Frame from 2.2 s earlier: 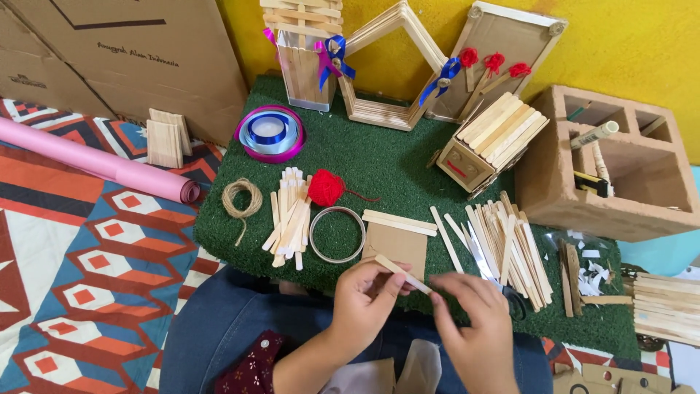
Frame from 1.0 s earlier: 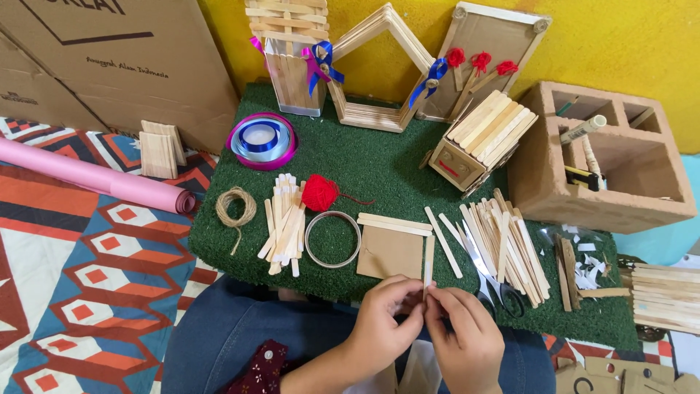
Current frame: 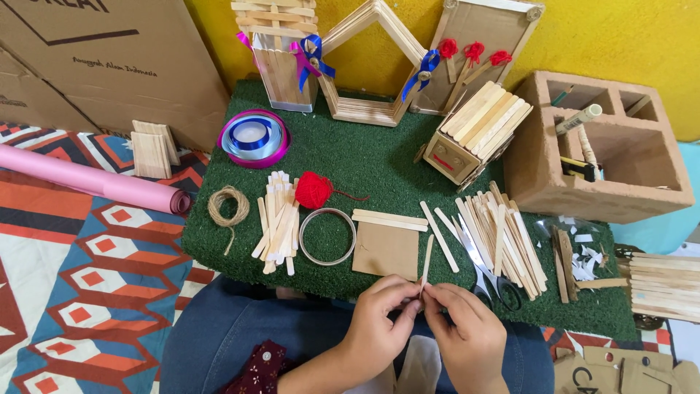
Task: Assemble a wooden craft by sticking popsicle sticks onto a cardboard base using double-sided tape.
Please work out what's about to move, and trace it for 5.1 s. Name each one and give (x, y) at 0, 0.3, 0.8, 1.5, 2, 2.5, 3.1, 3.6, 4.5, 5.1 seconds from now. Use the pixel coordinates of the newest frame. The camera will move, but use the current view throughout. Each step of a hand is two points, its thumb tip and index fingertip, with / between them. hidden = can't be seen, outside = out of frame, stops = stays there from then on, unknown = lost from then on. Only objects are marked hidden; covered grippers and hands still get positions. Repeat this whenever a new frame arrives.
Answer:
popsicle stick with tape: (427, 264) (426, 261) (425, 262) (424, 261) (424, 262) (430, 272) (426, 272) (436, 279) (417, 260) (406, 252)
left hand: (419, 301)/(426, 294) (416, 301)/(427, 289) (416, 300)/(425, 291) (415, 300)/(425, 287) (421, 301)/(427, 290) (420, 304)/(429, 298) (416, 301)/(422, 290) (416, 320)/(433, 298) (371, 263)/(381, 258) (369, 255)/(366, 227)
right hand: (429, 297)/(427, 289) (427, 294)/(429, 288) (427, 296)/(428, 290) (428, 290)/(427, 287) (428, 292)/(427, 286) (430, 293)/(430, 292) (428, 294)/(427, 289) (439, 293)/(434, 294) (600, 266)/(602, 279) (450, 275)/(445, 270)

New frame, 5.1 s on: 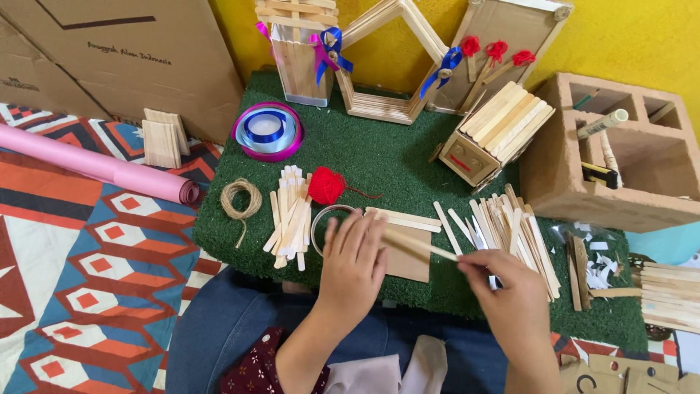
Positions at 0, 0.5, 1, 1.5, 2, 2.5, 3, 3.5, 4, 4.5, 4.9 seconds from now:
popsicle stick with tape: (421, 244) (399, 231) (399, 229) (399, 228) (398, 227) (396, 226) stops
left hand: (384, 246)/(383, 217) (360, 250)/(365, 211) (361, 252)/(380, 231) (364, 255)/(381, 230) (367, 256)/(381, 229) (371, 255)/(381, 225) (367, 259)/(386, 224) (379, 257)/(385, 224) (371, 261)/(386, 224) (369, 263)/(388, 229) (375, 272)/(385, 241)
right hand: (464, 268)/(460, 264) (435, 245)/(431, 244) (436, 240)/(429, 238) (438, 241)/(432, 237) (421, 253)/(419, 237) (404, 260)/(401, 236) (407, 251)/(398, 229) (388, 252)/(392, 216) (405, 250)/(413, 218) (416, 246)/(433, 237) (450, 241)/(453, 247)

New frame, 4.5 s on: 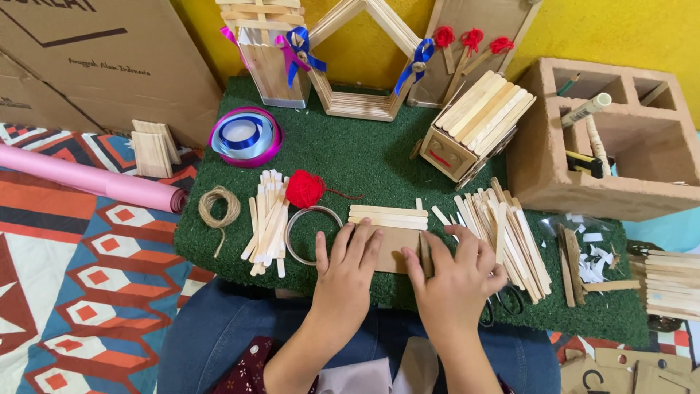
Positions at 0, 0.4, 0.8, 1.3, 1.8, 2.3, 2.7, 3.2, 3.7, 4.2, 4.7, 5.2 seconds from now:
popsicle stick with tape: (388, 223) (386, 224) (388, 221) (392, 236) (383, 253) (385, 259) (382, 260) (391, 273) (371, 246) (388, 229) (382, 229) (388, 239)
popsicle stick with tape: (423, 235) (432, 227) (448, 223) (444, 226) (444, 226) (444, 226) (444, 226) (444, 226) (451, 234) (459, 226) (434, 274) (444, 270)
cardboard square base with sticks attached: (389, 240) (389, 240) (385, 237) (387, 251) (379, 268) (381, 271) (378, 270) (388, 282) (372, 259) (383, 242) (382, 241) (390, 255)
left hand: (363, 267)/(379, 232) (368, 276)/(377, 245) (379, 269)/(352, 246) (356, 254)/(350, 231) (356, 254)/(362, 244) (351, 247)/(366, 246) (347, 246)/(365, 245) (375, 260)/(375, 260) (349, 247)/(333, 219) (378, 255)/(380, 228) (371, 258)/(390, 252) (387, 266)/(381, 236)
right hand: (408, 248)/(425, 238) (444, 242)/(447, 247) (399, 253)/(421, 256) (420, 269)/(425, 262) (435, 254)/(435, 217) (424, 254)/(420, 243) (418, 254)/(413, 247) (403, 263)/(409, 258) (453, 255)/(459, 257) (477, 261)/(472, 252) (481, 280)/(483, 282) (492, 281)/(494, 277)

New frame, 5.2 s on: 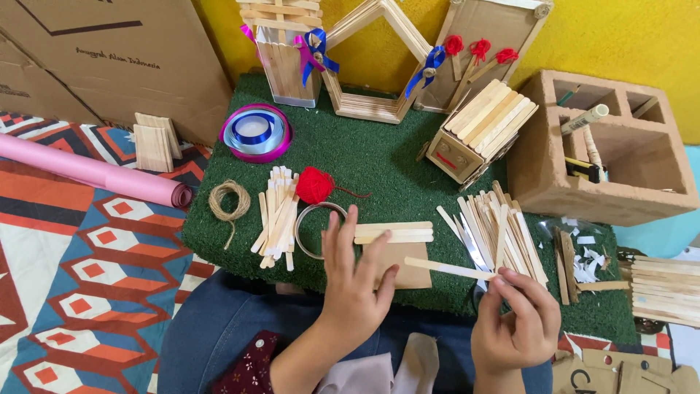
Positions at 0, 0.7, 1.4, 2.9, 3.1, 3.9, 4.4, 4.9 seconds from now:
popsicle stick with tape: (451, 269) (431, 278) (428, 277) (422, 279) (422, 280) (427, 277) stops
white tape backing strip: (459, 270) (409, 285) (406, 295) (402, 291) (402, 291) (418, 283) stops
left hand: (394, 264)/(389, 235) (411, 287)/(411, 277) (412, 293)/(419, 285) (407, 290)/(410, 285) (408, 291)/(409, 284) (412, 297)/(418, 286) (407, 290)/(408, 283) (414, 301)/(419, 279)
right hand: (496, 281)/(498, 277) (430, 283)/(429, 277) (420, 288)/(426, 284) (419, 288)/(421, 283) (417, 289)/(421, 284) (423, 289)/(427, 283) (419, 291)/(424, 283) (432, 282)/(432, 279)

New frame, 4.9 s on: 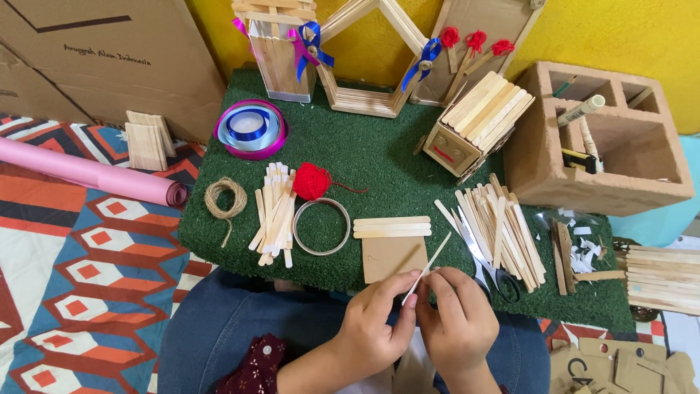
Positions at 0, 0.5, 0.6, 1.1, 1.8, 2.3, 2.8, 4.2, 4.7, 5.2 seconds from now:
popsicle stick with tape: (427, 269) (427, 279) (426, 279) (427, 273) (425, 267) (392, 240) (398, 257) (392, 252) stops
white tape backing strip: (418, 279) (423, 281) (422, 281) (423, 278) (502, 273) (548, 270) stops
left hand: (411, 298)/(416, 275) (404, 287)/(409, 271) (406, 289)/(411, 273) (405, 289)/(410, 274) (393, 277)/(402, 268) (347, 253)/(366, 249) (357, 263)/(374, 260) (365, 256)/(371, 253) stops
right hand: (428, 279)/(428, 275) (456, 282)/(449, 278) (444, 278)/(441, 274) (430, 283)/(432, 279) (510, 273)/(507, 279) (610, 268)/(616, 273) (434, 266)/(430, 253) (430, 254)/(425, 252) stops

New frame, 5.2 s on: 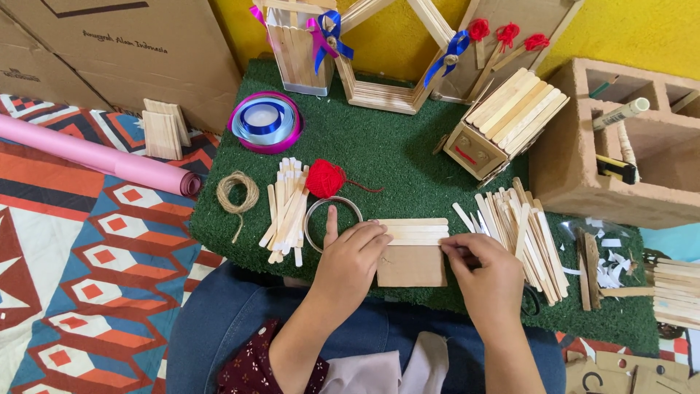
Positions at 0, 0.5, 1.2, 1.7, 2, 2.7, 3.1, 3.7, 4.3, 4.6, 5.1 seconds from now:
left hand: (383, 247)/(390, 241) (382, 247)/(389, 243) (383, 247)/(390, 242) (378, 247)/(388, 242) (377, 253)/(388, 245) (377, 250)/(389, 241) (359, 244)/(378, 223) (380, 258)/(393, 236) (385, 256)/(393, 237) (394, 272)/(399, 227) (400, 273)/(404, 234)
right hand: (448, 249)/(443, 246) (454, 247)/(450, 244) (452, 246)/(452, 243) (453, 246)/(449, 242) (453, 243)/(450, 240) (441, 253)/(435, 237) (424, 264)/(416, 249) (426, 266)/(413, 242) (440, 259)/(420, 223) (400, 262)/(408, 222) (415, 262)/(422, 228)

